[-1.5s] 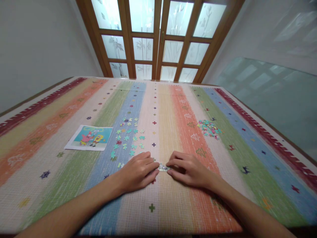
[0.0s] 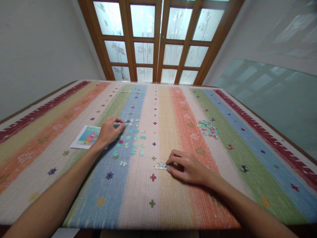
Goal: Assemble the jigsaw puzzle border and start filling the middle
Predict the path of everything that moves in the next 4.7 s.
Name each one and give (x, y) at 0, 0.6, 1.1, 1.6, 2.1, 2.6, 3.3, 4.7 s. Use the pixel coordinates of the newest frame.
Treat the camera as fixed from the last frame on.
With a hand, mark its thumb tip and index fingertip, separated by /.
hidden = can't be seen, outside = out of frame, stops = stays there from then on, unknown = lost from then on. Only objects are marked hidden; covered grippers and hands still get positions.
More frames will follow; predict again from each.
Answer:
pale yellow-green puzzle edge piece: (123, 124) (153, 163) (154, 164) (154, 164) (154, 165) hidden hidden (154, 166)
left hand: (124, 124)/(123, 124) (155, 162)/(157, 165) (156, 164)/(158, 166) (155, 165)/(155, 168) (156, 168)/(156, 167) (157, 168)/(155, 167) (159, 174)/(158, 171) (143, 137)/(143, 137)

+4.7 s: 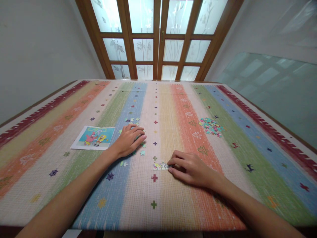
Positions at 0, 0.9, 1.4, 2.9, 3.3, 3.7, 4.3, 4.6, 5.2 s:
pale green puzzle edge piece: hidden hidden (144, 130) (147, 139) (149, 140) (153, 145) (150, 164) stops
left hand: (144, 137)/(144, 137) (141, 135)/(143, 136) (142, 135)/(146, 132) (147, 140)/(147, 139) (148, 141)/(147, 141) (149, 152)/(150, 154) (158, 174)/(151, 168) (158, 179)/(151, 169) (154, 166)/(148, 166)

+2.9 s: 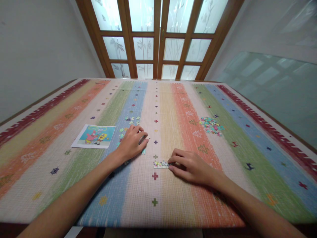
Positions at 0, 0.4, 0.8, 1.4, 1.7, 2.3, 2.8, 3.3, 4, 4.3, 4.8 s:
pale green puzzle edge piece: (147, 138) (150, 139) (153, 144) (151, 163) (152, 164) (152, 164) hidden hidden hidden (152, 165) hidden
left hand: (147, 139)/(147, 138) (149, 140)/(148, 139) (150, 150)/(151, 152) (159, 172)/(151, 166) (159, 177)/(152, 167) (155, 164)/(149, 165) (157, 165)/(152, 166) (157, 167)/(152, 167) (154, 166)/(152, 168) (153, 168)/(150, 168) (153, 169)/(151, 173)

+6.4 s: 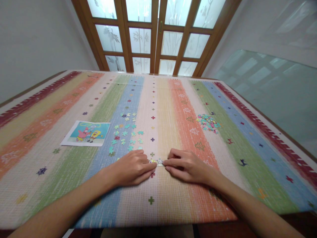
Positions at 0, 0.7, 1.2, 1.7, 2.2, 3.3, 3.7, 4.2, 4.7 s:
left hand: (154, 171)/(154, 170) (158, 171)/(161, 166) (159, 170)/(162, 166) (161, 171)/(162, 166) (149, 155)/(150, 152) (115, 132)/(115, 134) (115, 132)/(118, 134) (115, 126)/(119, 126) (122, 128)/(125, 124)

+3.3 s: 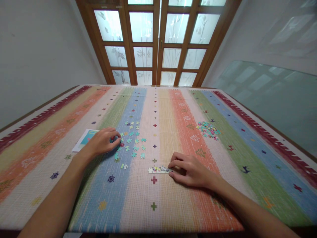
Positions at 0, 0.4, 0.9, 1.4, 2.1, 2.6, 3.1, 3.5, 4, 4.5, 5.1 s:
pale mint puzzle edge piece: (132, 123) (132, 123) (132, 123) (132, 123) (132, 123) (132, 122) (131, 122) (138, 124) (148, 170) stops
left hand: (120, 139)/(120, 141) (121, 139)/(123, 141) (121, 134)/(124, 133) (127, 136)/(130, 132) (131, 127)/(132, 125) (135, 123)/(135, 121) (133, 123)/(131, 123) (136, 124)/(133, 124) (146, 170)/(149, 169) (147, 168)/(149, 168) (148, 171)/(148, 171)

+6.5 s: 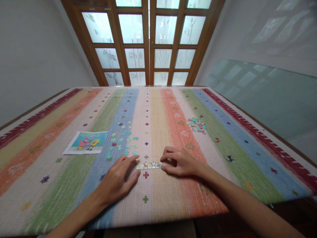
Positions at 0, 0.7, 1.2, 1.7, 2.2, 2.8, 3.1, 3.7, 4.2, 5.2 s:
light green patterned puzzle piece: (129, 128) (129, 128) (129, 128) (129, 128) (132, 126) (154, 145) (166, 157) (166, 160) (168, 153) hidden
left hand: (136, 170)/(140, 157) (164, 214)/(174, 215) (170, 224)/(172, 207) (166, 206)/(165, 194) (167, 207)/(166, 184) (166, 207)/(166, 185) (166, 205)/(166, 185) stops
right hand: (163, 167)/(162, 165) (165, 166)/(161, 165) (157, 151)/(156, 154) (133, 128)/(131, 126) (133, 128)/(132, 128) (158, 147)/(157, 145) (169, 159)/(167, 157) (169, 162)/(168, 161) (169, 146)/(169, 145) (131, 127)/(127, 126)

